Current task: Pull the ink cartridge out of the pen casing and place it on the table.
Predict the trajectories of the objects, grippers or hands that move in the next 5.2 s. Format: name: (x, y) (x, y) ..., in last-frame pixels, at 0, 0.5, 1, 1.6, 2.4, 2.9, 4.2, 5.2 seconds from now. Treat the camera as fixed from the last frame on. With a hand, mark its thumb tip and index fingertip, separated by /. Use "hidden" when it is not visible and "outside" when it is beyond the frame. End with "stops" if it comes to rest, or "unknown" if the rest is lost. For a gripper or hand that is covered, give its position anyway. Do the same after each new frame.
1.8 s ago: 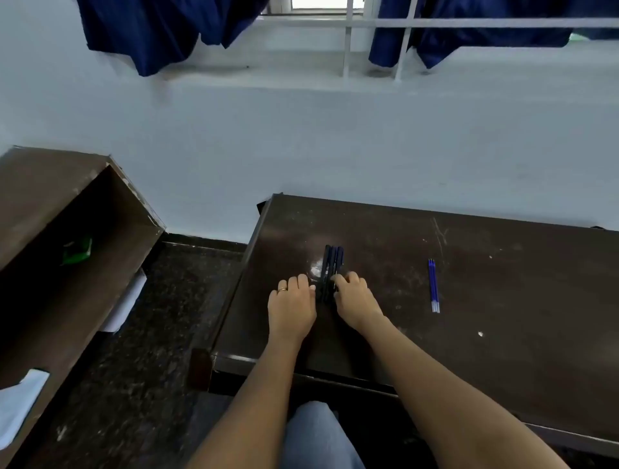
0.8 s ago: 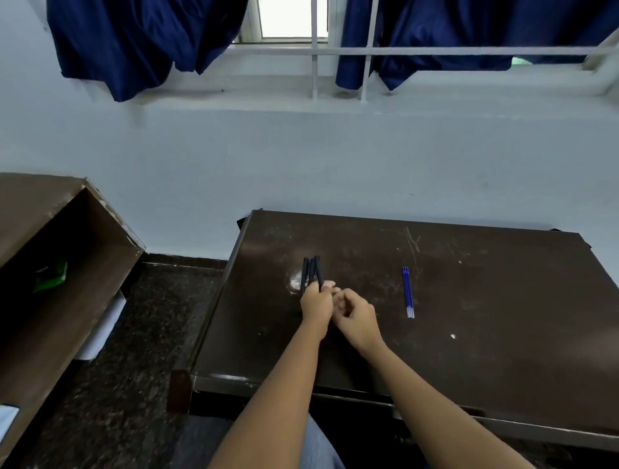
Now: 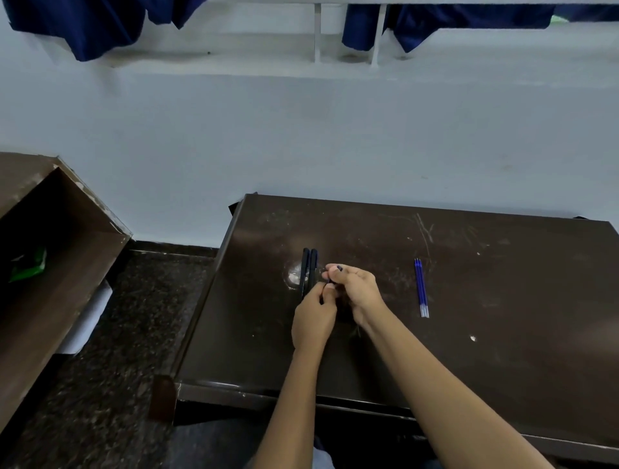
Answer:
black pen barrel: (326, 287) (318, 285) (317, 276) (335, 276) (333, 275) (335, 269) (335, 272) (324, 273)
black pen cap: (339, 270) (341, 274) (341, 284) (342, 297) stops
blue-tipped pen grip section: hidden (326, 279) (323, 265) (345, 263) (342, 256) (343, 256) (346, 260) (340, 278)
left hand: (329, 284)/(338, 291) (315, 282)/(327, 293) (313, 275)/(323, 275) (332, 273)/(337, 280) (336, 264)/(345, 276) (334, 264)/(345, 270) (333, 269)/(343, 269) (321, 271)/(333, 271)
right hand: (331, 271)/(326, 268) (345, 266)/(343, 264) (335, 277)/(343, 277) (334, 262)/(335, 267) (340, 256)/(328, 252) (340, 258)/(331, 257) (337, 264)/(335, 258) (344, 265)/(341, 258)

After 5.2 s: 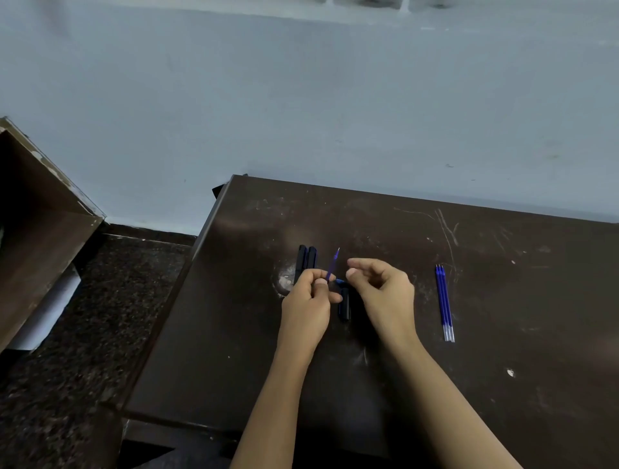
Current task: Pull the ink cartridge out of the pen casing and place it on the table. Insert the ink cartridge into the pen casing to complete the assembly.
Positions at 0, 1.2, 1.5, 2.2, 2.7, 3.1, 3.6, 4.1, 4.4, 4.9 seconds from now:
black pen barrel: (325, 280) (316, 285) (316, 285) (319, 285) (337, 276) (346, 274) (336, 289) (373, 282) (372, 281) (331, 262)
blue ink cartridge: (333, 264) (319, 221) (319, 220) (320, 221) (335, 224) stops
blue ink cartridge: hidden hidden hidden hidden hidden hidden (447, 304) (440, 263) (422, 256) (345, 242)
left hand: (321, 278)/(337, 278) (322, 273)/(340, 272) (323, 274)/(339, 273) (325, 273)/(341, 272) (338, 276)/(350, 275) (346, 274)/(356, 273) (347, 280)/(354, 285) (376, 281)/(389, 286) (375, 280)/(390, 281) (331, 260)/(345, 258)
right hand: (351, 271)/(347, 262) (331, 221)/(322, 215) (331, 220)/(322, 215) (332, 222)/(322, 213) (386, 241)/(384, 232) (440, 293)/(458, 301) (441, 294)/(458, 307) (447, 257)/(433, 263) (423, 249)/(414, 258) (361, 298)/(343, 276)

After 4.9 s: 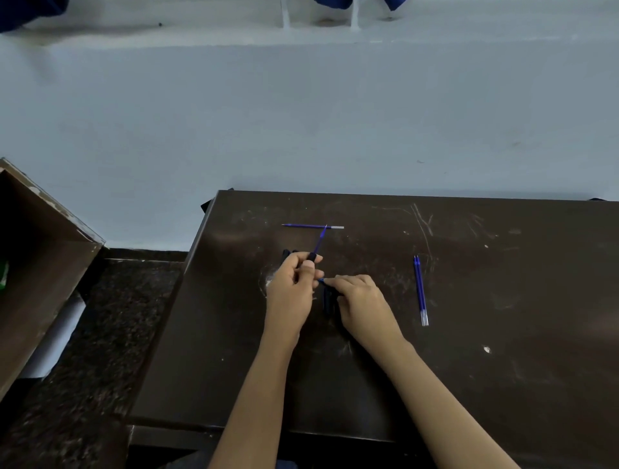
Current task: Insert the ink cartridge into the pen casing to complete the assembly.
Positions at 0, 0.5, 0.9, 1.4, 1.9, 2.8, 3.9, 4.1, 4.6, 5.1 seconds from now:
black pen barrel: (308, 261) (327, 269) (339, 276) stops
blue-tipped pen grip section: (327, 283) (366, 255) (386, 252) (374, 254) (359, 264) stops
blue ink cartridge: (319, 242) (342, 252) (356, 263) (354, 269) hidden hidden hidden hidden hidden hidden
left hand: (307, 259)/(320, 256) (323, 269)/(340, 257) (329, 277)/(348, 265) (331, 279)/(349, 270) (337, 271)/(351, 289) (341, 271)/(349, 287) (347, 271)/(347, 279) (345, 275)/(345, 277) (343, 271)/(345, 275) (343, 278)/(347, 279)
right hand: (342, 293)/(325, 274) (363, 267)/(362, 254) (380, 255)/(378, 248) (368, 262)/(366, 251) (354, 271)/(349, 264) (357, 269)/(352, 259) (356, 268)/(352, 261) (354, 269)/(353, 264) (351, 271)/(349, 267) (350, 275)/(347, 269)

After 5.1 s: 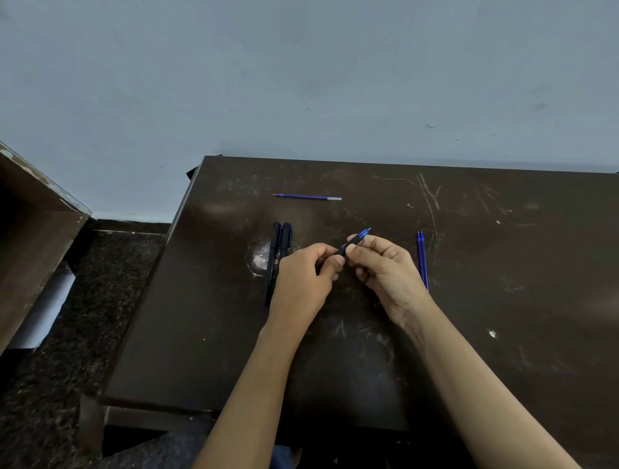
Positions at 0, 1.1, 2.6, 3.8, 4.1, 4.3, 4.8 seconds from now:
black pen barrel: (332, 256) (304, 245) (337, 260) (352, 259) (352, 264) (353, 264) (354, 272)
black pen cap: hidden (321, 277) (358, 238) (354, 234) stops
blue-tipped pen grip section: (356, 239) (316, 228) hidden hidden hidden hidden hidden
left hand: (338, 254)/(342, 255) (303, 244)/(308, 240) (344, 255)/(348, 259) (351, 281)/(348, 242) (353, 284)/(351, 242) (352, 284)/(352, 242) (334, 272)/(334, 236)
right hand: (345, 250)/(343, 244) (323, 269)/(322, 245) (352, 245)/(361, 227) (352, 253)/(360, 229) (355, 253)/(361, 234) (356, 252)/(361, 235) (354, 249)/(365, 229)

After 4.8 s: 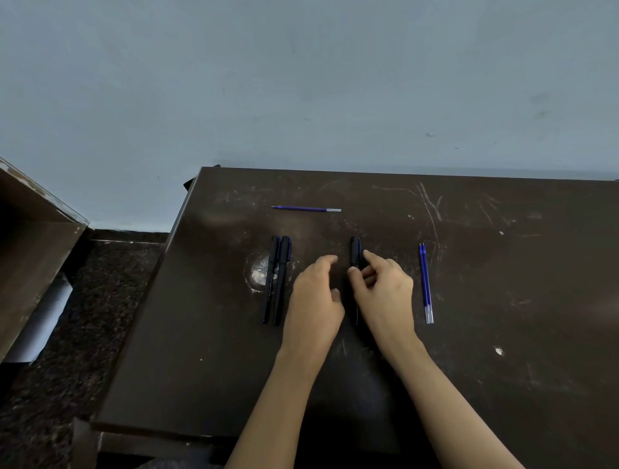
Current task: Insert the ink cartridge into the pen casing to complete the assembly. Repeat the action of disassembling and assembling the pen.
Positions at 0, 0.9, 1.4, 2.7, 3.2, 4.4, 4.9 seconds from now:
black pen barrel: (281, 283) (307, 278) (350, 284) (343, 269) (306, 267) (333, 273) (334, 269)
black pen cap: (285, 250) (307, 252) (374, 251) (365, 252) (380, 251) hidden hidden
blue-tipped pen grip section: hidden hidden hidden hidden (316, 259) (350, 260) (348, 253)
left hand: (335, 287)/(334, 251) (309, 285)/(296, 285) (349, 298)/(344, 294) (345, 265)/(341, 279) (306, 260)/(309, 275) (335, 272)/(340, 292) (331, 260)/(340, 293)
right hand: (355, 264)/(366, 242) (352, 266)/(353, 247) (359, 251)/(371, 230) (354, 255)/(354, 244) (375, 250)/(381, 246) (343, 259)/(339, 260) (346, 254)/(334, 243)

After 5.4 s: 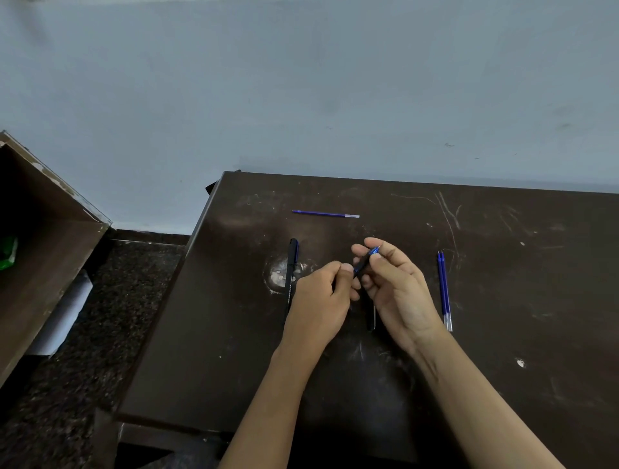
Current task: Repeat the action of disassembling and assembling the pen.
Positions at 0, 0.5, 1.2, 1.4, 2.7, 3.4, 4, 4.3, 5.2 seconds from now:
black pen barrel: (354, 274) (356, 274) (349, 277) (349, 277) (303, 261) (314, 264) stops
blue-tipped pen grip section: (368, 257) (370, 256) (371, 252) (373, 254) (330, 293) (342, 299) stops
blue ink cartridge: hidden hidden hidden hidden (319, 233) (331, 234) (304, 218) (305, 220) (309, 215)
left hand: (348, 263)/(360, 284) (350, 262)/(358, 281) (368, 272)/(360, 276) (365, 270)/(365, 280) (303, 253)/(314, 251) (320, 258)/(331, 261) stops
right hand: (369, 256)/(361, 242) (369, 256)/(361, 247) (370, 257)/(365, 245) (367, 261)/(364, 253) (344, 292)/(329, 282) (324, 252)/(318, 255) (322, 217)/(319, 219) (324, 215)/(322, 217) (327, 207)/(324, 207)

